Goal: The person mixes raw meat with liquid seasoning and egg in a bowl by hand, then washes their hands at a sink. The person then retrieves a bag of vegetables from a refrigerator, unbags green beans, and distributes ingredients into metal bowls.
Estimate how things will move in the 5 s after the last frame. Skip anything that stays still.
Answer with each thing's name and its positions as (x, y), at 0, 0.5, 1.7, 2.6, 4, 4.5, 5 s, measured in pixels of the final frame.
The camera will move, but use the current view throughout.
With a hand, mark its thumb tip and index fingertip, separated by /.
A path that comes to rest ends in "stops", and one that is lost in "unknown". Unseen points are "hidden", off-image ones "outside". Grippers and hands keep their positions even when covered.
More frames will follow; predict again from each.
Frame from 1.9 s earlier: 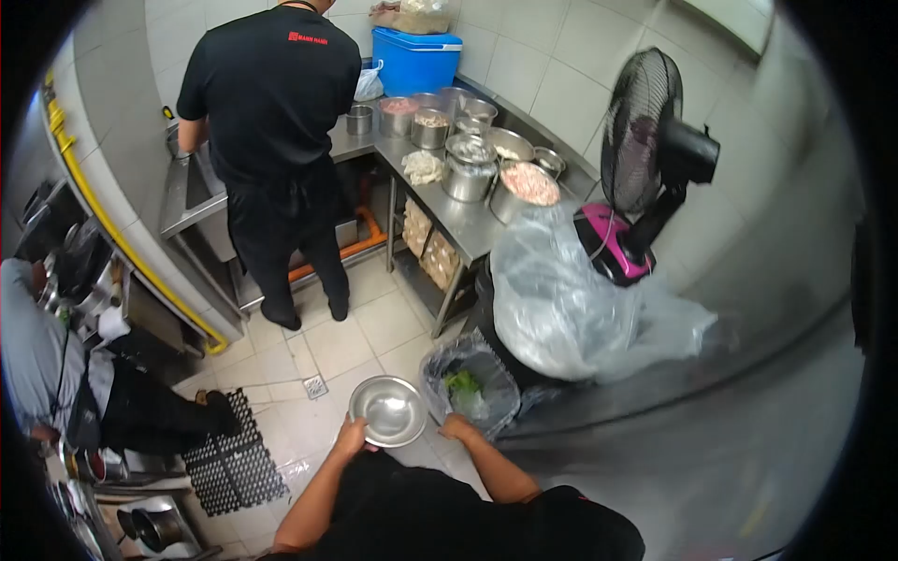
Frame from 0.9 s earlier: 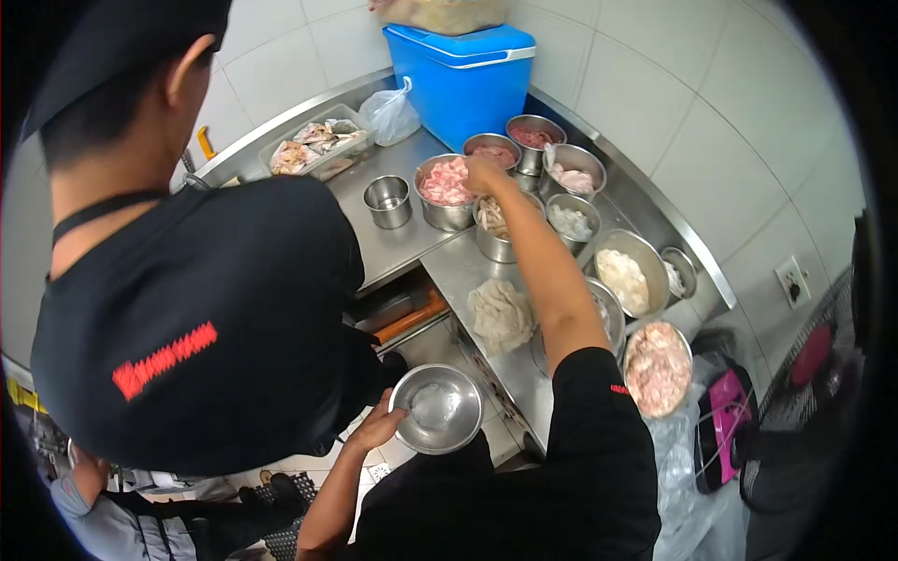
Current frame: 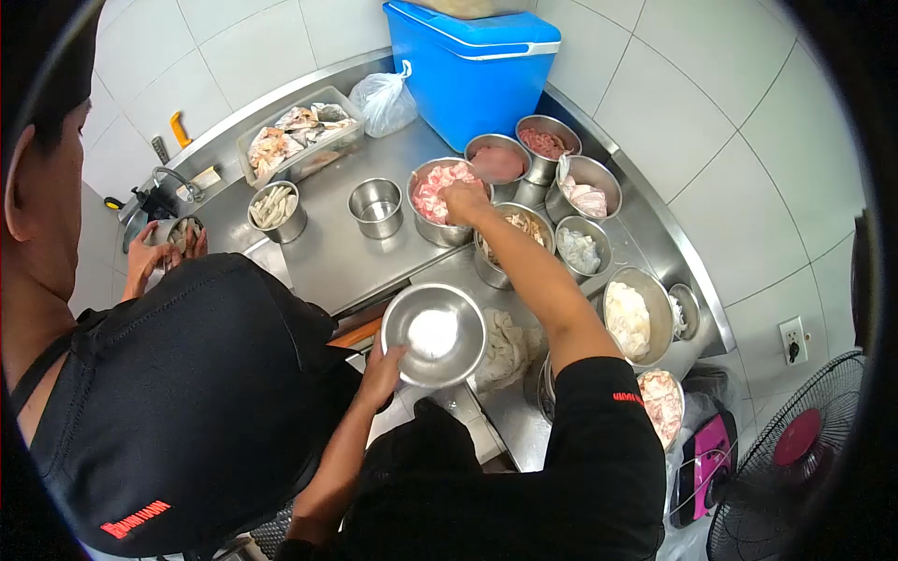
steel mixing bowl: (434, 335) (436, 274) (415, 306) (409, 307) (387, 324) (389, 331) (407, 322)
raw pink meat pieces: (446, 189) (462, 158) (413, 268) (409, 308) (389, 325) (390, 333) (408, 323)
left hand: (401, 348)/(397, 328) (412, 288)/(412, 284) (384, 316)/(389, 312) (377, 316)/(379, 310) (356, 333)/(355, 324) (360, 341)/(364, 333) (376, 335)/(376, 325)
right hand: (450, 218)/(448, 200) (450, 166)/(454, 164) (409, 271)/(402, 268) (422, 245)/(417, 245) (447, 196)/(443, 193) (459, 198)/(460, 189) (447, 218)/(454, 209)

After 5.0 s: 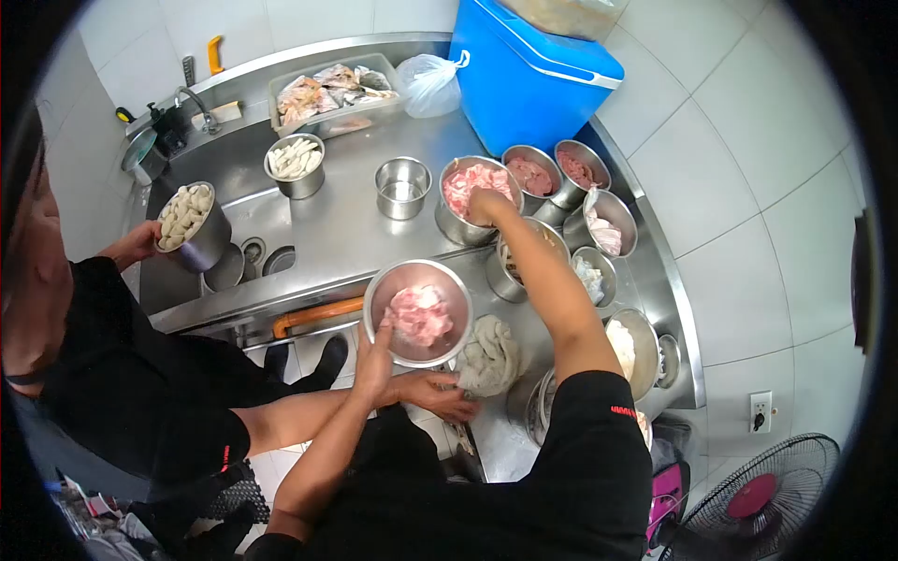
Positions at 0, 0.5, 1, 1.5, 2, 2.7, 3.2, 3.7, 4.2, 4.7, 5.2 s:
steel mixing bowl: (418, 313) (416, 327) (404, 318) (417, 285) (439, 265) (418, 272) (421, 269) (403, 273) (387, 282) (389, 268) (409, 258)
raw pink meat pieces: (420, 314) (415, 330) (405, 320) (419, 288) (438, 271) (419, 275) (421, 270) (405, 274) (388, 282) (389, 269) (409, 261)
left hand: (385, 319)/(383, 309) (376, 334)/(374, 318) (372, 324)/(365, 310) (388, 286)/(390, 284) (410, 264)/(409, 266) (387, 273)/(385, 270) (389, 270)/(390, 269) (371, 274)/(374, 269) (356, 279)/(357, 276) (360, 267)/(360, 265) (377, 256)/(378, 256)
right hand: (473, 217)/(480, 210) (475, 218)/(474, 201) (460, 223)/(454, 203) (477, 189)/(472, 182) (467, 223)/(459, 229) (438, 254)/(426, 250) (446, 248)/(435, 237) (467, 192)/(468, 184) (462, 190)/(462, 177) (462, 208)/(458, 209) (465, 188)/(461, 182)

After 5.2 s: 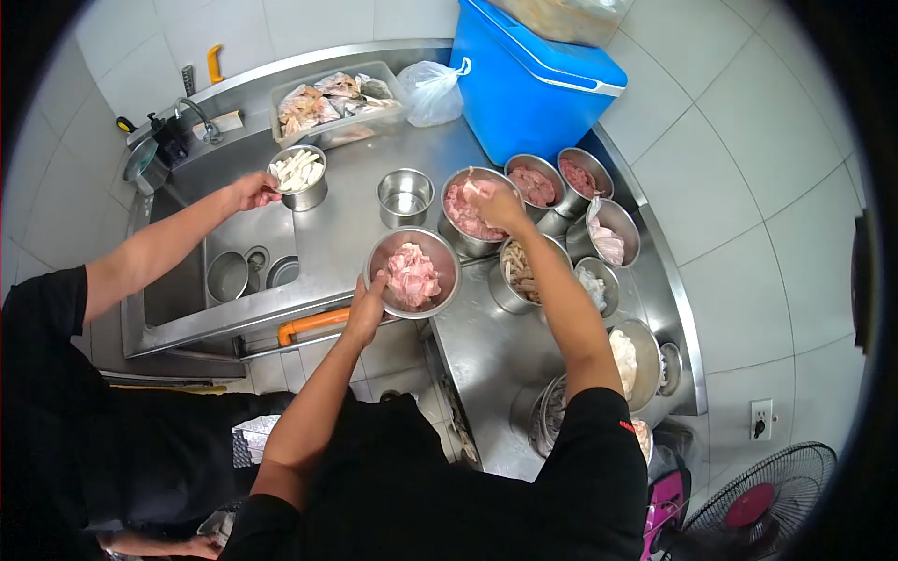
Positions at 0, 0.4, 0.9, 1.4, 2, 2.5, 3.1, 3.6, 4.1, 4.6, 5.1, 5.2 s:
steel mixing bowl: (411, 272) (425, 271) (391, 288) (380, 300) (379, 299) (378, 297) (381, 293) (374, 287) (319, 361) (272, 538) outside outside
raw pink meat pieces: (411, 275) (424, 277) (393, 287) (382, 298) (383, 298) (381, 296) (385, 294) (379, 284) (324, 355) (274, 527) outside outside
left hand: (380, 270)/(381, 269) (395, 269)/(394, 268) (355, 289)/(355, 283) (346, 301)/(349, 296) (348, 300)/(349, 295) (346, 297)/(347, 292) (350, 293)/(351, 287) (336, 292)/(344, 286) (277, 376)/(292, 370) outside/(264, 552) outside outside
right hand: (467, 201)/(463, 195) (438, 258)/(426, 244) (449, 206)/(451, 204) (453, 216)/(451, 212) (506, 186)/(504, 182) (501, 191)/(509, 194) (507, 223)/(505, 217) (432, 224)/(423, 218) (299, 290)/(295, 287) (259, 510)/(260, 506) outside outside

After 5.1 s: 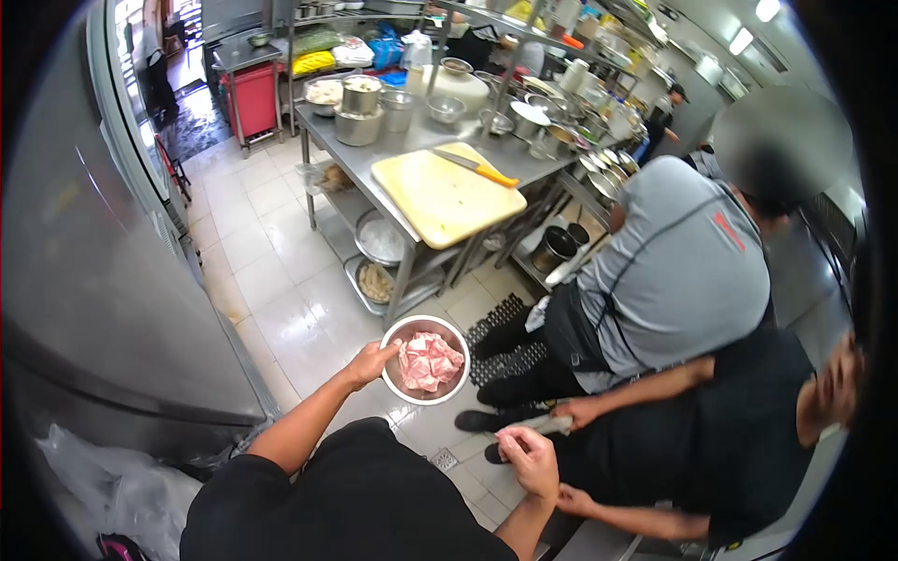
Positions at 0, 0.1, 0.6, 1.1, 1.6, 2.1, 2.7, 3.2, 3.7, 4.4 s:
steel mixing bowl: (424, 359) (410, 324) (398, 213) (427, 179) stops
raw pink meat pieces: (428, 360) (413, 327) (400, 217) (426, 183) stops
translucent squeeze bottle: (415, 80) (415, 80) (415, 80) (415, 80) (415, 80) (416, 75) (440, 96) (438, 131) (447, 140) (438, 106)
left hand: (399, 342)/(406, 349) (383, 309)/(391, 320) (375, 198)/(380, 213) (379, 121)/(378, 127) (393, 68)/(395, 53) (422, 77)/(425, 69) (426, 97)/(450, 94) (426, 141)/(441, 146) (429, 135)/(452, 130) (432, 97)/(445, 92)
right hand: (505, 436)/(499, 437) (483, 387)/(478, 389) (440, 196)/(438, 196) (424, 157)/(429, 153) (427, 154)/(430, 156) (441, 161)/(445, 173) (461, 174)/(451, 178) (464, 175)/(450, 178) (463, 164)/(453, 173) (460, 166)/(448, 180)

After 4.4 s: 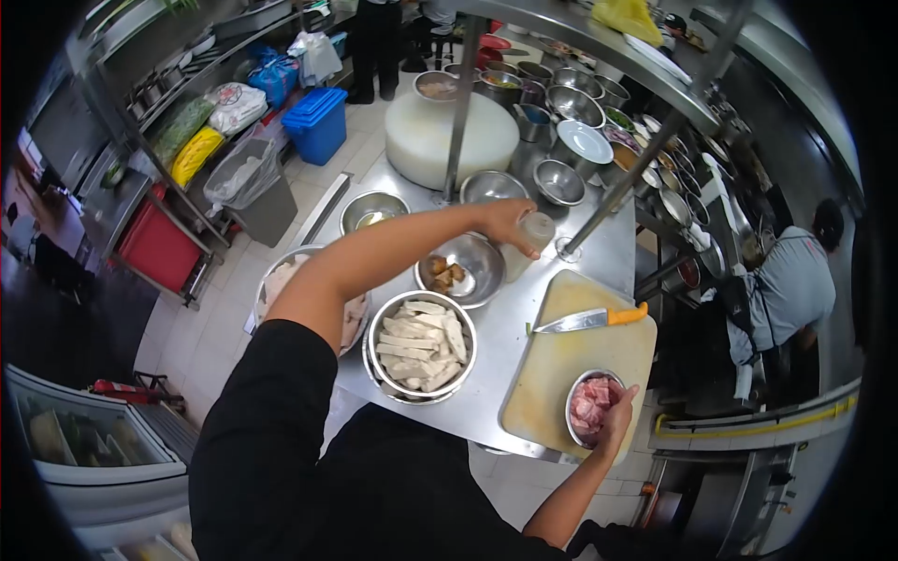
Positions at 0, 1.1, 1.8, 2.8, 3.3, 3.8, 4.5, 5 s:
steel bowl of egg: (373, 219) (394, 177) (592, 372) (613, 378) (608, 368) (605, 365) (615, 353) (453, 221)
left hand: (531, 250)/(530, 212) (361, 168)/(372, 166) (560, 359)/(574, 343) (596, 373)/(611, 352) (593, 364)/(607, 340) (584, 359)/(595, 345) (582, 340)/(592, 331) (412, 203)/(414, 209)
right hand: (637, 386)/(608, 384) (629, 388)/(625, 390) (670, 424)/(662, 428) (598, 385)/(600, 379) (613, 407)/(609, 401) (633, 412)/(631, 411) (602, 410)/(598, 403) (623, 419)/(628, 408)

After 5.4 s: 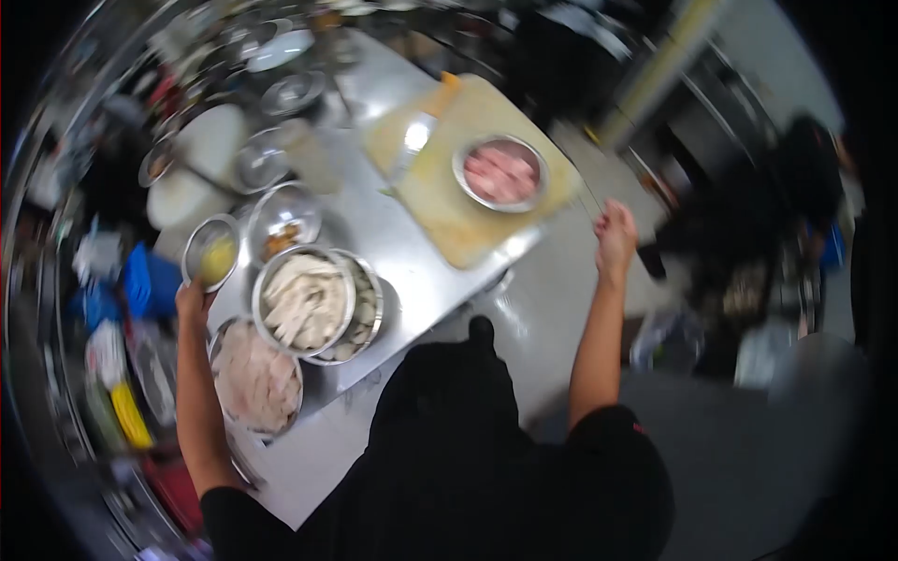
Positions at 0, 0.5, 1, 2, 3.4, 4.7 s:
steel mixing bowl: (501, 173) (501, 173) (501, 173) (542, 201) (581, 296) (584, 292)
raw pink meat pieces: (501, 175) (501, 175) (501, 175) (541, 202) (575, 291) (578, 290)
steel bowl of egg: (212, 254) hidden hidden hidden (240, 245) (240, 245)
left hand: (200, 273)/(203, 272) (192, 266)/(204, 280) (414, 307)/(403, 302) (525, 228)/(524, 212) (565, 279)/(567, 270) (563, 276)/(567, 261)
right hand: (610, 203)/(605, 200) (501, 276)/(502, 271) (461, 251)/(464, 236) (586, 271)/(582, 274) (588, 295)/(587, 278) (570, 316)/(576, 281)

